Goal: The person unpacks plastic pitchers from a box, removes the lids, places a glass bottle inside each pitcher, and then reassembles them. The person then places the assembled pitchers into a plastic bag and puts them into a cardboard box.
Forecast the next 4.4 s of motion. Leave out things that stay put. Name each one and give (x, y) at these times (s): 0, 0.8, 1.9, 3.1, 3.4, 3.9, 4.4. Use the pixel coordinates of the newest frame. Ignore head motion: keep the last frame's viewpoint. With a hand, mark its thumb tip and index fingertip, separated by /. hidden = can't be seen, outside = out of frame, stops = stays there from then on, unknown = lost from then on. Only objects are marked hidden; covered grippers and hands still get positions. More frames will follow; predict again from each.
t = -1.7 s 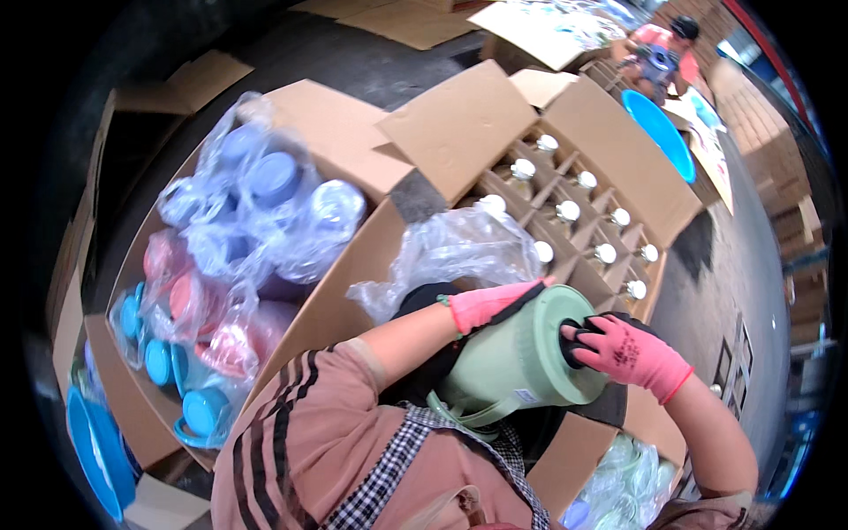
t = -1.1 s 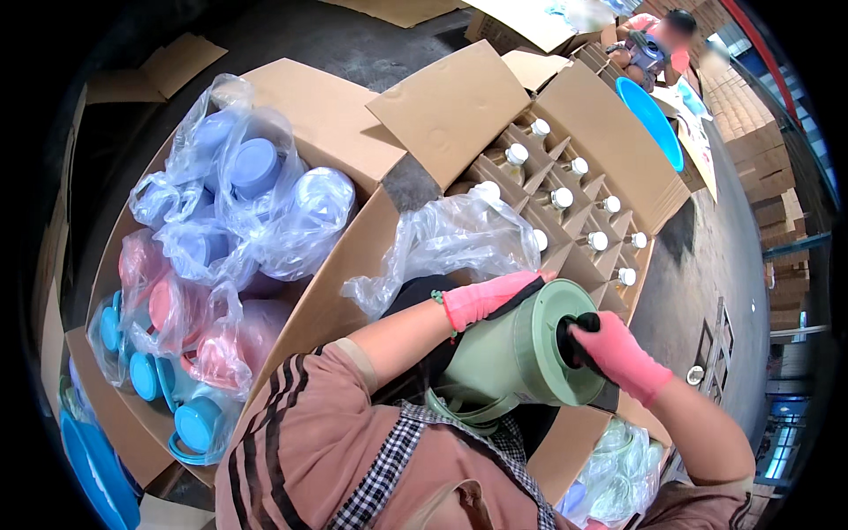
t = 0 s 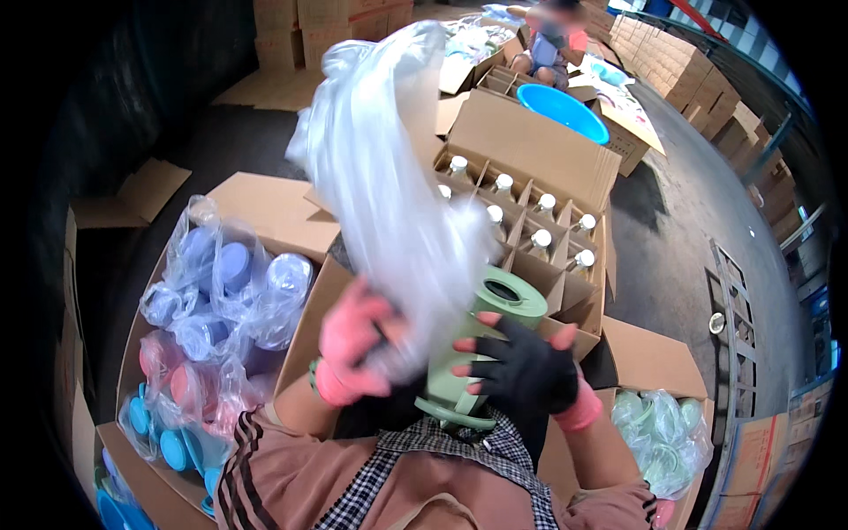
green plastic pitcher: (480, 338) (480, 338) (473, 329) (538, 320) (516, 177) (258, 304) (251, 361)
clear plastic bag: (391, 199) (432, 256) (478, 292) (577, 280) (477, 260) (290, 268) (253, 287)
left hand: (403, 345)/(402, 313) (423, 250)/(413, 211) (468, 401)/(463, 384) (298, 332)/(292, 328) (253, 379)/(232, 354) (228, 379)/(208, 356) (178, 414)/(183, 399)
right hand: (561, 320)/(486, 317) (468, 432)/(465, 376) (496, 385)/(492, 362) (588, 281)/(587, 254) (562, 186)/(556, 172) (272, 295)/(268, 273) (259, 317)/(254, 310)

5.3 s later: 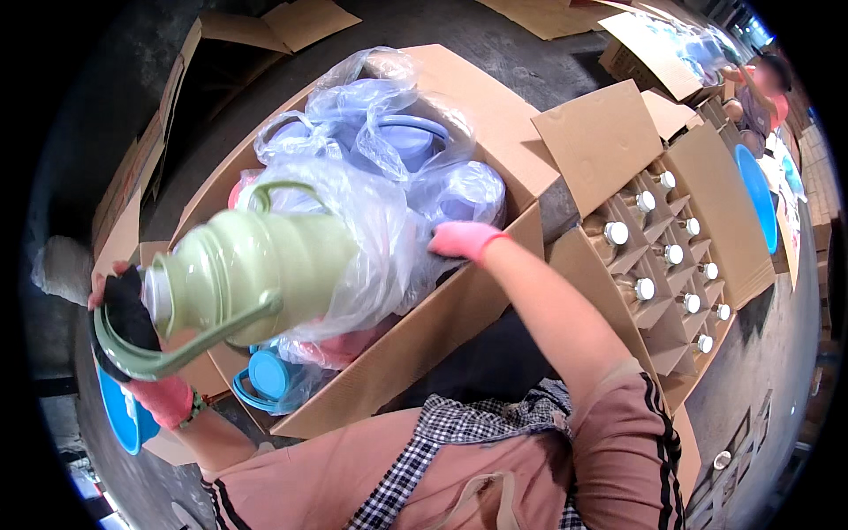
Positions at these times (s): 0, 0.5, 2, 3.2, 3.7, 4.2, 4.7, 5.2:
green plastic pitcher: (265, 272) (273, 299) (392, 281) hidden hidden (405, 278) stops
clear plastic bag: (364, 245) (351, 267) (396, 251) hidden hidden hidden hidden hidden
green cup lid: hidden hidden hidden outside outside (585, 384) (410, 177) (395, 262)
left hand: (119, 282)/(124, 271) (134, 294)/(130, 285) (331, 248)/(328, 239) (548, 355)/(555, 336) (550, 371)/(565, 355) (563, 354)/(576, 345) (420, 196)/(388, 138) (406, 275)/(382, 223)
right hand: (425, 248)/(430, 249) (432, 260)/(435, 250) (422, 286)/(434, 247) outside outside (560, 417)/(619, 395) (597, 423)/(638, 409) (585, 418)/(613, 402)

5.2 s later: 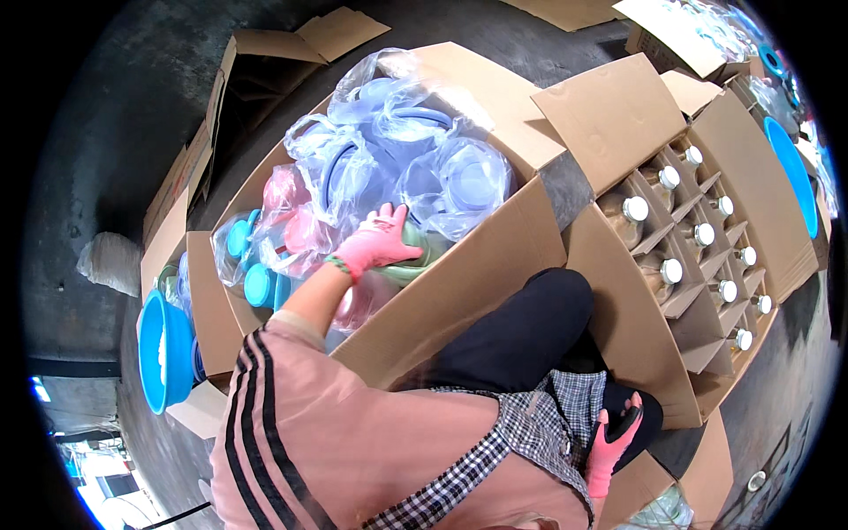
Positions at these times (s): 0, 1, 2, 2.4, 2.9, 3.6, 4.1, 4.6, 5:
purple plastic pitcher: (355, 182) (355, 182) (355, 182) (355, 182) (360, 176) (767, 371) (626, 380) (606, 363) (652, 422)
purple ring-shaped base lid: hidden hidden hidden hidden hidden hidden hidden (687, 464) (747, 477)
left hand: (417, 254)/(396, 207) (418, 238)/(391, 206) (457, 158)/(465, 140) (452, 251)/(449, 232) (350, 186)/(335, 176) unknown
right hand: (602, 414)/(635, 397) (589, 406)/(614, 381) (661, 390)/(681, 365) (629, 384)/(647, 363) (629, 398)/(650, 384) (637, 346)/(693, 290) (635, 458)/(671, 440) (608, 435)/(642, 427) (640, 473)/(656, 462)

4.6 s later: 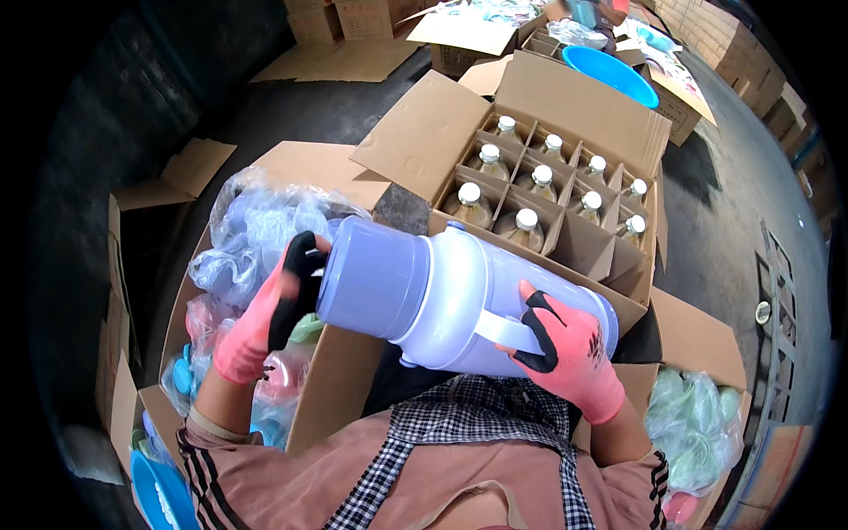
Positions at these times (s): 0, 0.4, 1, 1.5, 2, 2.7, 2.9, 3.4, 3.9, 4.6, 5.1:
purple plastic pitcher: (470, 302) (558, 325) (573, 351) (564, 276) (535, 284) (496, 316) (496, 313) (509, 310) (508, 318) stops
purple ring-shaped base lid: (604, 325) (685, 291) (685, 337) (674, 243) (627, 211) (531, 258) (527, 253) (541, 243) (576, 227) (446, 184) (452, 177)
left hand: (293, 278)/(333, 239) (420, 370)/(429, 300) (470, 384)/(465, 309) (465, 369)/(445, 304) (443, 391)/(443, 334) (483, 373)/(457, 339) (469, 338)/(472, 327) (518, 221)/(511, 194) (523, 285)/(553, 240) (439, 202)/(438, 197) (434, 210)/(437, 203)
right hand: (511, 350)/(530, 324) (580, 365)/(579, 345) (624, 414)/(643, 390) (577, 336)/(563, 337) (571, 313)/(565, 311) (476, 394)/(480, 371) (495, 384)/(503, 371) (580, 263)/(592, 244) (670, 242)/(638, 200) (539, 196)/(552, 189) (516, 239)/(526, 214)

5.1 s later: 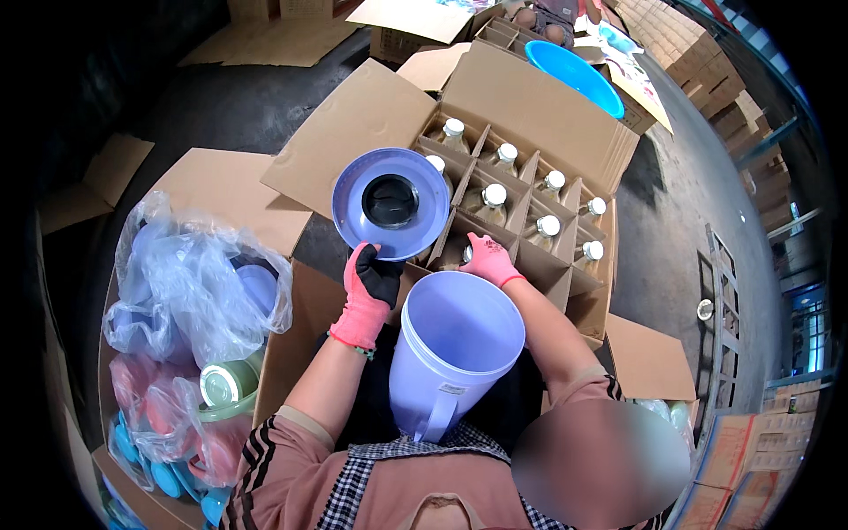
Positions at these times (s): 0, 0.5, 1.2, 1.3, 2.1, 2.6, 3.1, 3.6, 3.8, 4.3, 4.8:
purple plastic pitcher: (450, 355) (450, 355) (450, 355) (450, 355) (450, 355) (451, 377) (448, 385) (446, 389) (445, 387) (445, 387) (444, 365)
purple ring-shaped base lid: (390, 203) (346, 232) (403, 283) (401, 287) (455, 268) (499, 329) (497, 339) (496, 339) (494, 343) (492, 345) (486, 330)
silvery glass bottle: (460, 257) (596, 187) (520, 271) (516, 275) (489, 355) hidden hidden hidden hidden hidden hidden
left hand: (367, 246)/(370, 236) (393, 227)/(425, 217) (444, 265)/(457, 264) (438, 264)/(454, 266) (423, 256)/(431, 231) (465, 350)/(469, 289) (446, 393)/(467, 341) (445, 397)/(471, 356) (445, 401)/(469, 363) (453, 399)/(474, 368) (452, 385)/(470, 351)
right hand: (460, 267)/(472, 237) (698, 241)/(681, 240) (560, 270)/(559, 241) (553, 271)/(558, 237) (583, 283)/(542, 265) (549, 329)/(527, 307) (506, 406)/(526, 359) (505, 406)/(520, 371) (502, 408)/(517, 376) (492, 408)/(505, 375) (436, 430)/(432, 426)

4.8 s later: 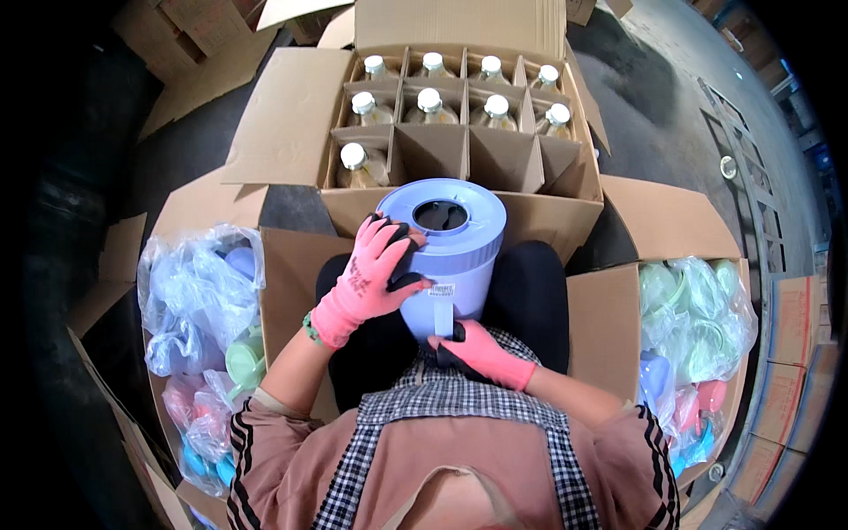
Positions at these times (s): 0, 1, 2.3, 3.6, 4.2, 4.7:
purple plastic pitcher: (443, 278) (429, 255) (415, 273) (436, 288) (369, 314) (412, 294)
purple ring-shaped base lid: (440, 219) (418, 175) (402, 192) (461, 224) (374, 258) (411, 234)
clear plastic bag: (201, 286) (201, 286) (201, 286) (201, 286) (194, 287) (354, 285)
left hand: (418, 284)/(413, 239) (377, 245)/(372, 181) (357, 202)/(354, 169) (383, 236)/(386, 218) (258, 350)/(248, 344) (290, 259)/(275, 212)
right hand: (429, 341)/(432, 340) (489, 241)/(478, 174) (476, 202)/(463, 164) (448, 207)/(470, 200) (385, 297)/(384, 303) (446, 397)/(418, 376)

